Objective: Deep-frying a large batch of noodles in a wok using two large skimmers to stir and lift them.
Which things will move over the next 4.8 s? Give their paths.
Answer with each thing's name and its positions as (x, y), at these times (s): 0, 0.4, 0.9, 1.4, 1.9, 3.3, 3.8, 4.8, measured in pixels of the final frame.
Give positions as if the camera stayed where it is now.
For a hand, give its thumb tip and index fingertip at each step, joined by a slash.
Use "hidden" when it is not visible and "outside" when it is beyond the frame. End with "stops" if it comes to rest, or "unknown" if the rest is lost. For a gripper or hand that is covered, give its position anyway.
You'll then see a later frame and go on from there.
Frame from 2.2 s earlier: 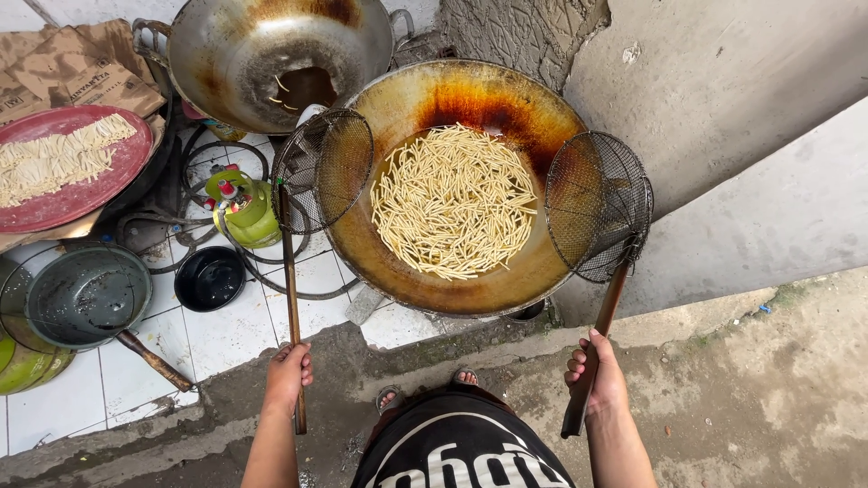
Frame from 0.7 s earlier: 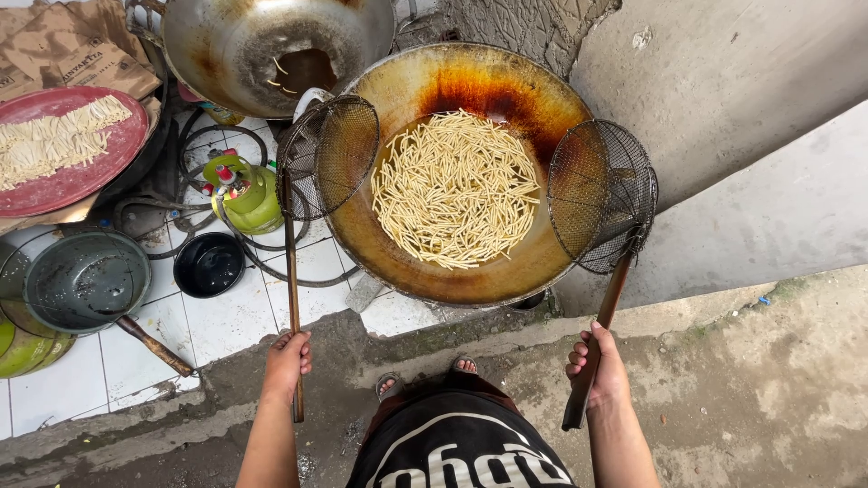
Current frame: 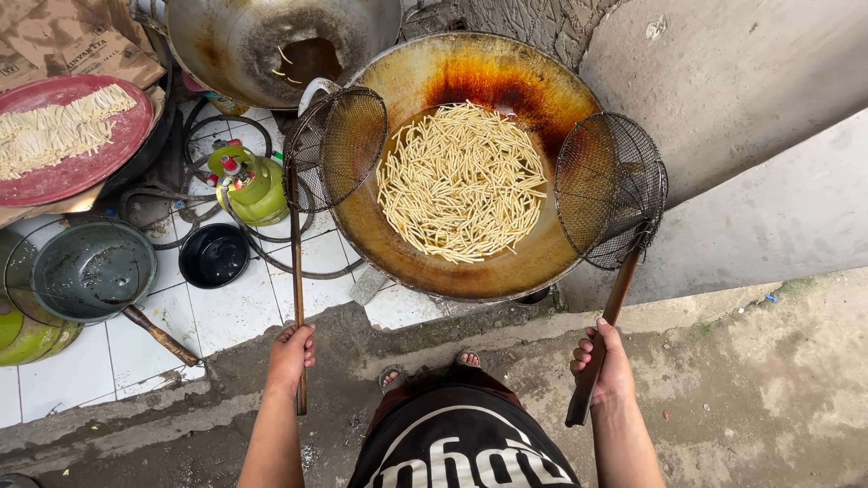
wire mesh skimmer with thin wooden handle: (325, 161) (323, 160) (324, 161) (337, 158) (332, 149) (343, 140) (318, 138) (332, 144)
large wire mesh skimmer with wide wooden handle: (616, 205) (611, 203) (593, 200) (560, 120) (499, 97) (469, 180) (436, 166) (430, 217)
batch of golden noodles: (461, 182) (461, 182) (461, 182) (461, 182) (457, 175) (436, 189) (417, 191) (414, 220)
left hand: (312, 328)/(309, 335) (312, 328)/(308, 335) (313, 328)/(310, 335) (331, 330)/(334, 329) (334, 341)/(332, 339) (352, 310)/(350, 308) (341, 300)/(342, 302) (337, 294)/(336, 295)
right hand: (600, 316)/(590, 332) (598, 315)/(589, 330) (586, 323)/(590, 321) (556, 215)/(562, 217) (506, 181)/(514, 181) (487, 255)/(491, 255) (474, 298)/(482, 285) (501, 367)/(505, 328)

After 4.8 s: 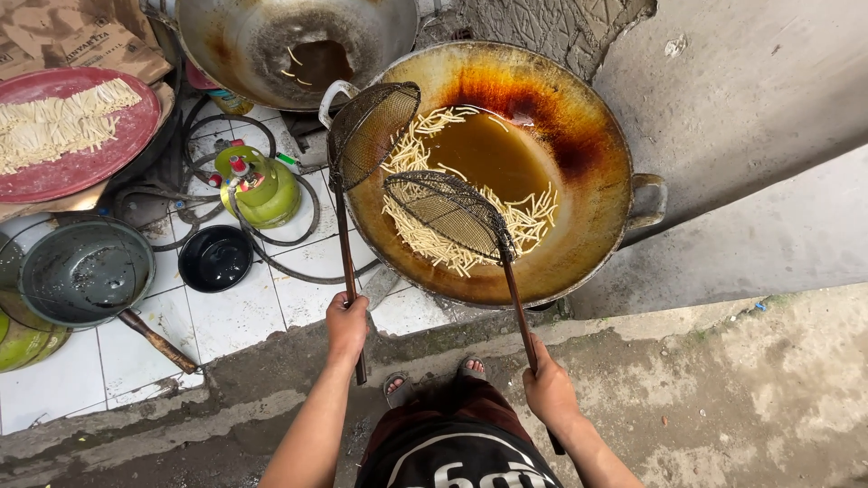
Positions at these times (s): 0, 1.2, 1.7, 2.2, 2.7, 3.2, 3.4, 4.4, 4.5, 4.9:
wire mesh skimmer with thin wooden handle: (364, 146) (376, 138) (382, 141) (388, 146) (398, 34) (444, 134) (439, 17) (442, 17) (466, 63) (419, 133)
large wire mesh skimmer with wide wooden handle: (458, 222) (503, 191) (503, 194) (560, 185) (619, 94) (541, 194) (581, 141) (618, 131) (581, 166) (583, 213)
batch of golden noodles: (445, 225) (483, 192) stops
left hand: (363, 298)/(363, 299) (377, 297)/(375, 296) (378, 301)/(376, 302) (380, 311)/(379, 311) (380, 291)/(373, 281) (401, 307)/(392, 315) (387, 268)/(378, 280) (390, 268)/(390, 282) (390, 295)/(389, 307) (376, 328)/(376, 337)
right hand: (532, 374)/(534, 334) (552, 304)/(552, 275) (545, 303)/(547, 271) (581, 294)/(589, 265) (657, 309)/(677, 256) (569, 331)/(573, 330) (601, 328)/(614, 331) (611, 325)/(621, 329) (593, 335)/(600, 340) (594, 373)/(601, 374)

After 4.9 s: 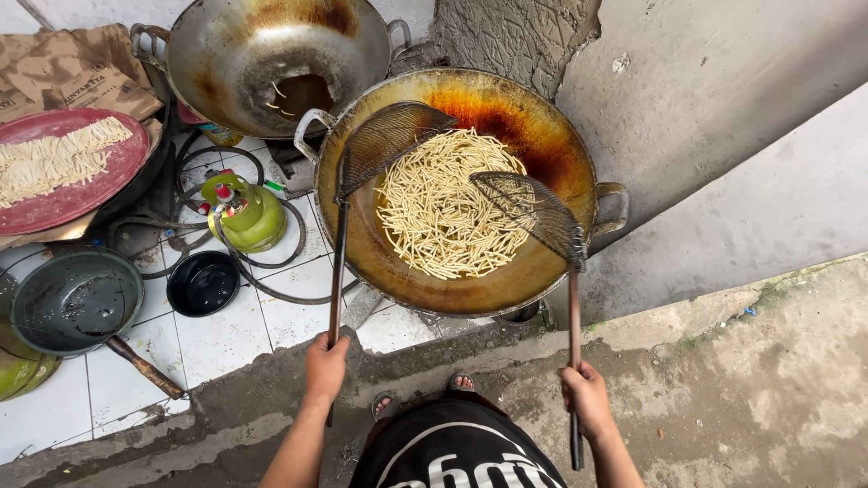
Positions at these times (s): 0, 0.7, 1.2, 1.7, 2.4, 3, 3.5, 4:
wire mesh skimmer with thin wooden handle: (380, 153) (336, 189) stops
large wire mesh skimmer with wide wooden handle: (540, 221) (569, 228) (563, 225) (567, 224) (569, 222) (558, 224) stops
left hand: (345, 339)/(345, 348) (316, 354)/(311, 365) (314, 346)/(311, 357) (311, 340)/(304, 354) (312, 333)/(305, 346) (312, 331)/(302, 346) (316, 326)/(307, 340) (313, 340)/(305, 353)
right hand: (559, 375)/(565, 375) (583, 378)/(588, 381) (578, 367)/(581, 369) (578, 364)/(581, 368) (581, 362)/(585, 367) (572, 357)/(580, 363) stops

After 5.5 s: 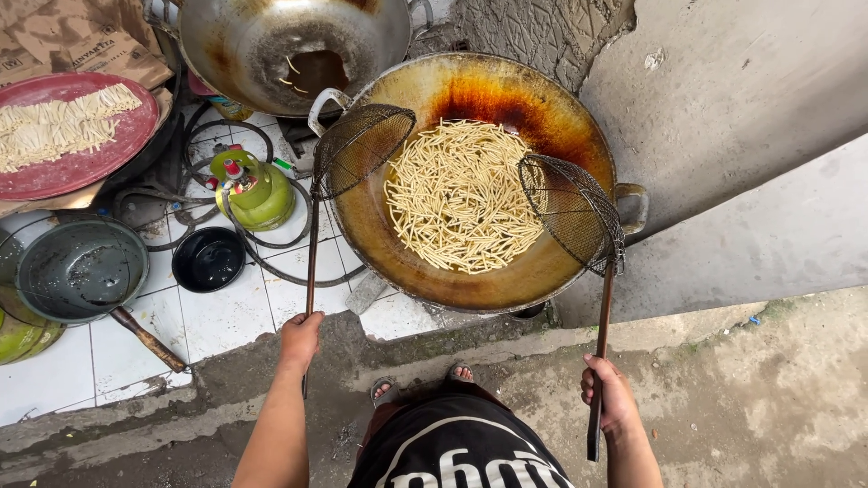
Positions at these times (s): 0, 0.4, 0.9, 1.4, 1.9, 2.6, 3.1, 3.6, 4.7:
right hand: (585, 357)/(596, 368) (582, 355)/(593, 365) (584, 355)/(595, 366) (588, 354)/(595, 364) (586, 353)/(594, 363) (588, 350)/(597, 362) (590, 340)/(592, 352) stops

